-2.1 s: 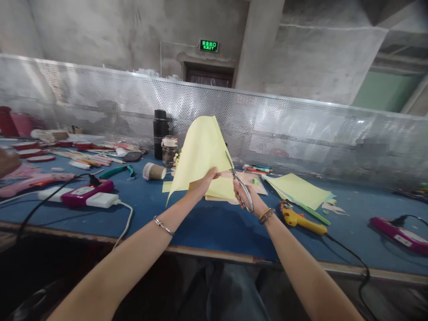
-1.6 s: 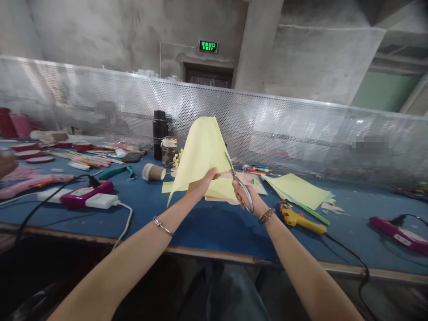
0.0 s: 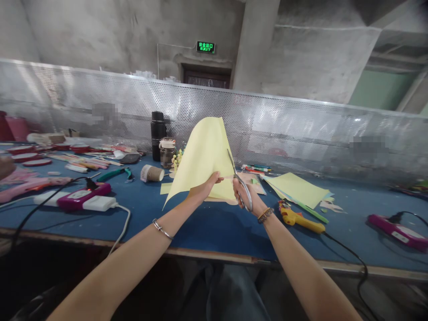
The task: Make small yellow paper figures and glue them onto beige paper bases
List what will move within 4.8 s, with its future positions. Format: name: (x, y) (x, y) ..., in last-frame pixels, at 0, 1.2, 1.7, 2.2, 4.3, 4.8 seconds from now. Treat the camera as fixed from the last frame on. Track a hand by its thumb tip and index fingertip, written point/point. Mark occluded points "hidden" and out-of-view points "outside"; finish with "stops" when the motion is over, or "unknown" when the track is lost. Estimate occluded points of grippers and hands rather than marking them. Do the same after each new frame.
silver scissors: (238, 179) (241, 178) (241, 178) (240, 178) (247, 176) (246, 176)
right hand: (234, 180)/(236, 194) (237, 177)/(237, 191) (237, 177)/(237, 191) (235, 179)/(237, 192) (243, 174)/(240, 191) (241, 175)/(241, 191)

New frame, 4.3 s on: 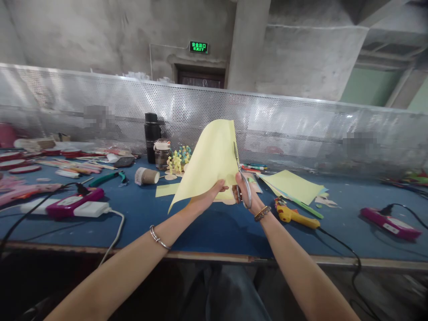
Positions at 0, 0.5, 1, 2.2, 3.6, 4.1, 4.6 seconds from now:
large yellow paper sheet: hidden hidden (210, 163) (214, 165) (209, 179) (206, 184) (209, 188)
silver scissors: (241, 176) (241, 176) (240, 175) (244, 174) (240, 181) stops
right hand: (237, 173)/(235, 191) (235, 175)/(236, 190) (235, 175)/(237, 188) (239, 173)/(233, 180) (234, 187)/(238, 193) (235, 186)/(242, 196) (236, 185)/(229, 194)

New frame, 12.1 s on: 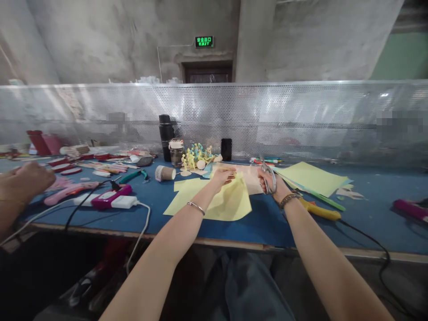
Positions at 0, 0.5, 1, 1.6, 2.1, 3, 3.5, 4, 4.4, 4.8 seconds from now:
silver scissors: (267, 176) (276, 176) (284, 175) (283, 176) (283, 178) stops
narrow yellow paper strip: (231, 177) (231, 177) (231, 174) (227, 164) (226, 163) (238, 170) (239, 170) (234, 167) stops
left hand: (235, 173)/(236, 171) (234, 172)/(235, 170) (234, 172)/(234, 170) (234, 168)/(233, 167) (235, 168)/(234, 166) (247, 177)/(246, 176) (247, 176)/(244, 178) (243, 171)/(241, 176) stops
right hand: (257, 170)/(260, 178) (274, 172)/(274, 175) (270, 180)/(274, 181) (269, 182)/(270, 183) unknown

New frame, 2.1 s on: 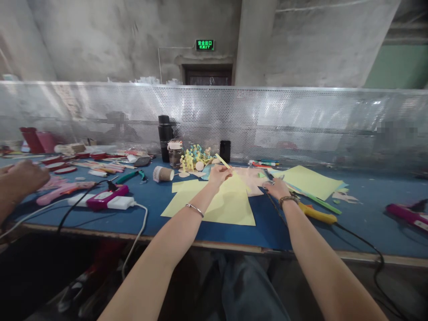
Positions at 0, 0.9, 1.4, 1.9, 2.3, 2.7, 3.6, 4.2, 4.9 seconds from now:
narrow yellow paper strip: (225, 165) (237, 172) (238, 173) (233, 169) (233, 169) (234, 170) (236, 178) stops
left hand: (234, 170)/(233, 169) (246, 180)/(245, 179) (245, 178)/(243, 180) (242, 174)/(240, 179) (240, 173)/(238, 178) (241, 174)/(239, 180) (238, 178)/(238, 183) (240, 179)/(240, 182) (241, 175)/(241, 177)

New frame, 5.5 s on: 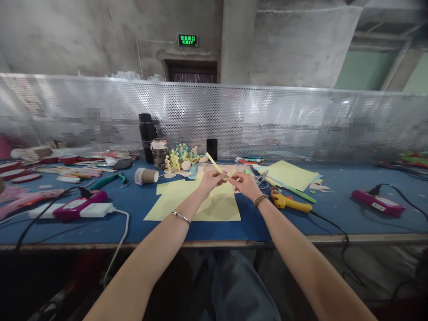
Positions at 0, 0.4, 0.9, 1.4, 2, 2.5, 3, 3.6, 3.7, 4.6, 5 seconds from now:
narrow yellow paper strip: (219, 170) (220, 173) (219, 171) (222, 174) (226, 172) (219, 166) (216, 166) (218, 166) (225, 165) (231, 171) (231, 175)
left hand: (227, 174)/(227, 173) (226, 174)/(226, 174) (226, 173)/(226, 173) (226, 172)/(226, 172) (233, 179)/(228, 185) (229, 174)/(227, 178) (226, 168)/(224, 173) (221, 165)/(220, 170) (219, 163)/(218, 168) (233, 173)/(233, 177) (232, 173)/(231, 175)
right hand: (228, 179)/(230, 182) (230, 184)/(226, 180) (229, 184)/(227, 181) (230, 180)/(229, 180) (230, 177)/(232, 180) (245, 185)/(251, 195) (307, 237)/(304, 235) (229, 172)/(227, 172) (235, 171)/(234, 171) (238, 173)/(234, 172) (232, 176)/(235, 176)

